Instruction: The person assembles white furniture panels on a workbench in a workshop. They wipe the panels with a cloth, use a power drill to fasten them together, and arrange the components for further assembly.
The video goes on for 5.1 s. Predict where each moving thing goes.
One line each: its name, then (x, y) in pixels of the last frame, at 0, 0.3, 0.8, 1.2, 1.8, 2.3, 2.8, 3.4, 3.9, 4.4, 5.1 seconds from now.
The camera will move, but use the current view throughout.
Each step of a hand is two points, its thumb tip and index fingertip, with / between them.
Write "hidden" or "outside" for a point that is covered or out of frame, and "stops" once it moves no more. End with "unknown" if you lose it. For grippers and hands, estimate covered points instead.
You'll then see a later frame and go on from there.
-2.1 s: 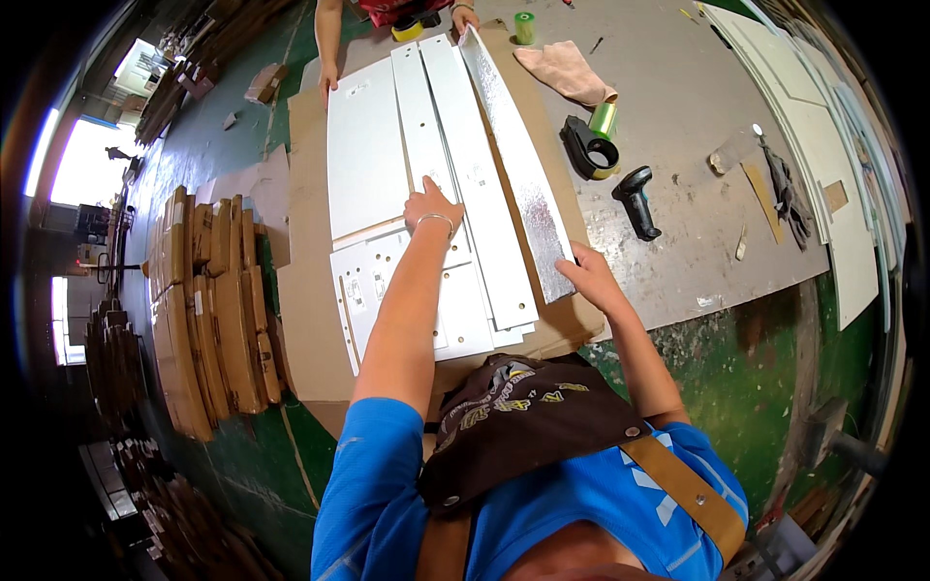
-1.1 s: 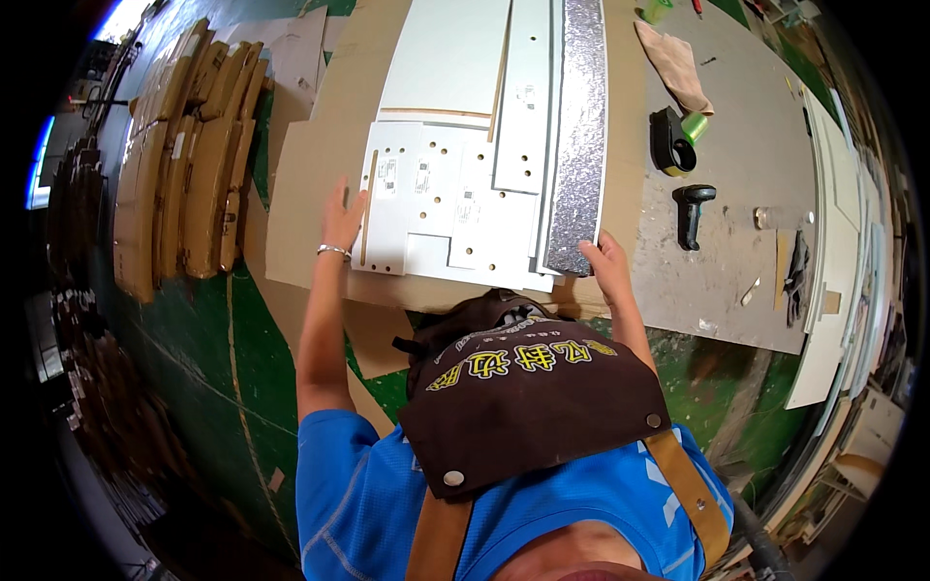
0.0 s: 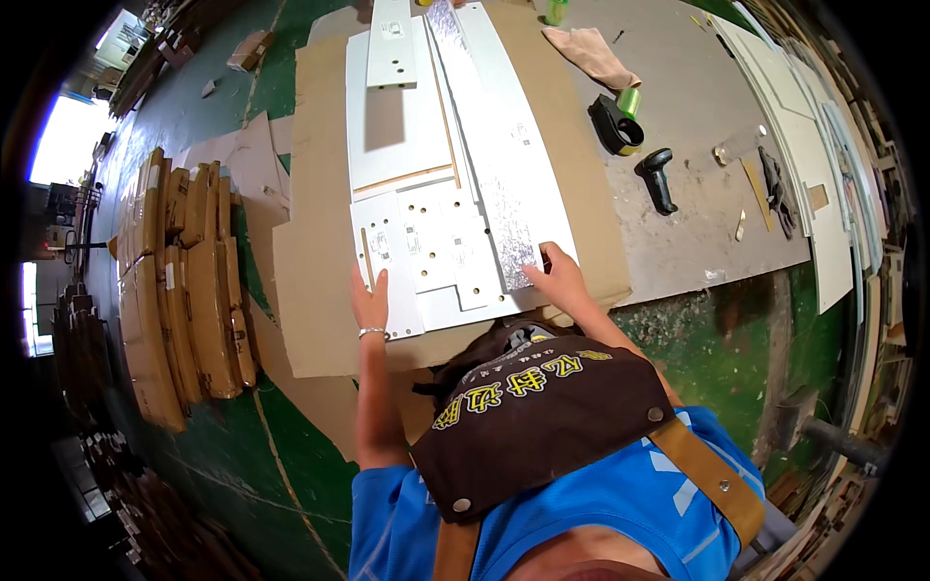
long speckled grey panel: (487, 145) (480, 149) (484, 170) (482, 162) stops
large brown cardboard wrapping sheet: (320, 218) (320, 218) (320, 218) (320, 218) (320, 218) (320, 218) (320, 218) (320, 218) (300, 242) (299, 282) (319, 219)
left hand: (383, 272)/(358, 260) (382, 273)/(357, 262) (381, 274)/(358, 261) (380, 273)/(357, 260) (361, 275)/(347, 269) (370, 284)/(376, 277) (407, 254)/(414, 247) (338, 302)/(331, 299) (285, 365)/(292, 352) (276, 372)/(282, 357) (309, 371)/(320, 346)
right hand: (531, 265)/(540, 259) (520, 281)/(531, 270) (513, 282)/(513, 249) (546, 252)/(560, 220) (555, 262)/(563, 232) (630, 267)/(654, 249) (821, 234)/(848, 246) (568, 219)/(577, 204) (620, 251)/(630, 248) (613, 256)/(630, 236) (418, 290)/(418, 237)

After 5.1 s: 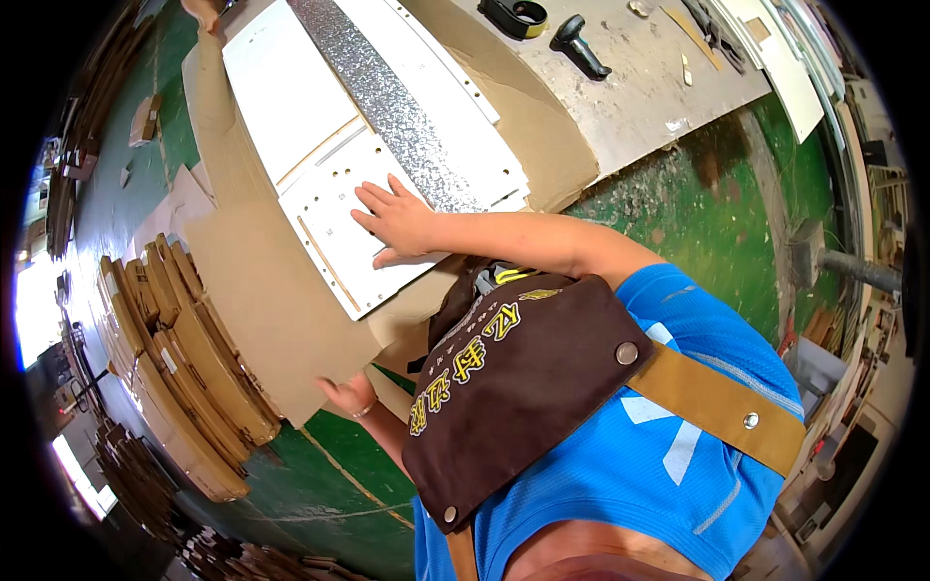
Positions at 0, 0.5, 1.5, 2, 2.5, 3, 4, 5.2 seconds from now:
short narrow white drilled panel: (453, 65) (453, 65) (453, 65) (453, 65) (453, 65) (453, 65) (453, 65) (436, 46)
large brown cardboard wrapping sheet: (250, 240) (252, 243) (249, 224) (326, 180) (353, 220) (327, 205) (328, 207) (258, 224)
left hand: (317, 384)/(317, 355) (314, 343)/(314, 333) (317, 327)/(305, 330) (321, 151)/(291, 144) (330, 160)/(298, 151) (386, 217)/(342, 211) (391, 206)/(348, 200) (477, 224)/(437, 195)
right hand: (377, 257)/(354, 206) (570, 99)/(558, 97) (493, 68)/(485, 76) (430, 76)/(423, 58) (433, 90)/(427, 68) (466, 158)/(466, 118) (559, 133)/(564, 104) (472, 98)/(470, 93)

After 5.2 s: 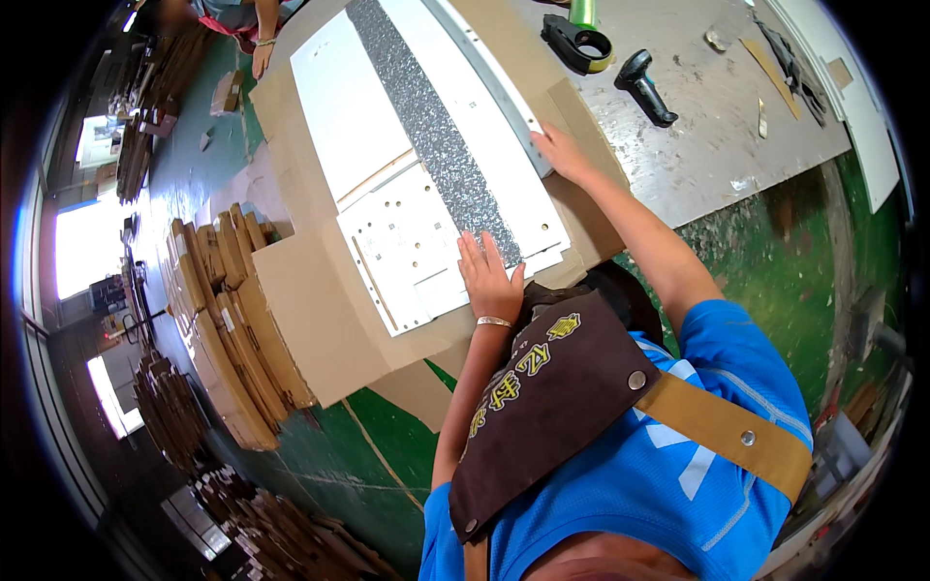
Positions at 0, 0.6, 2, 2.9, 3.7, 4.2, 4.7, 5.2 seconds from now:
long speckled grey panel: (430, 128) (430, 128) (430, 128) (427, 120) (459, 88) (479, 113) stops
short narrow white drilled panel: (494, 80) (514, 77) (455, 76) (475, 64) (474, 50) (419, 101) (423, 110) (423, 110)
long narrow white panel: (480, 113) (480, 113) (522, 74) (547, 56) (547, 56) (547, 56) (559, 96) (520, 98)
left hand: (519, 266)/(483, 233) (540, 259)/(516, 217) (571, 229)/(561, 196) (484, 148)/(433, 129) (494, 131)/(469, 109) (508, 289)/(474, 267) (467, 320)/(441, 302) (442, 326)/(418, 311)
right hand: (533, 133)/(536, 124) (541, 119)/(549, 126) (506, 149)/(522, 142) (543, 131)/(551, 121) (547, 147)/(551, 128) (475, 177)/(484, 161) (566, 173)/(580, 134) (550, 163)/(545, 130)

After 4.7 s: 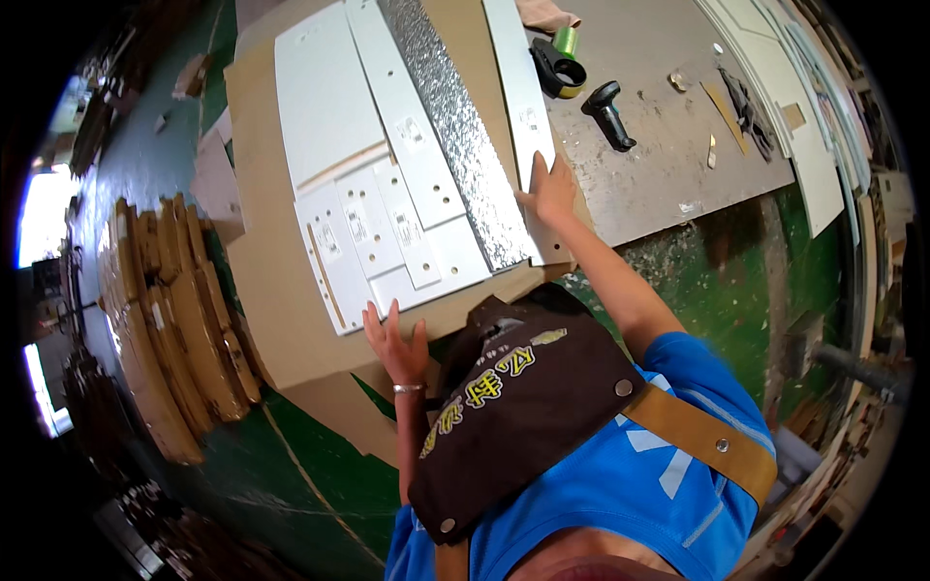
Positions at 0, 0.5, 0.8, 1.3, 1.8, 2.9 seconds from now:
long narrow white panel: (526, 116) (491, 114) (473, 127) (473, 89) hidden hidden
large brown cardboard wrapping sheet: (269, 232) (269, 232) (269, 232) (271, 250) (271, 286) (347, 255)
left hand: (418, 324)/(394, 302) (390, 330)/(367, 312) (370, 333)/(349, 320) (314, 372)/(332, 373) (308, 375)/(318, 352) (377, 287)/(334, 268)
right hand: (525, 188)/(543, 152) (513, 174)/(511, 145) (500, 151)/(488, 146) (602, 201)/(597, 197) (589, 207)/(592, 197) (520, 222)/(520, 192)

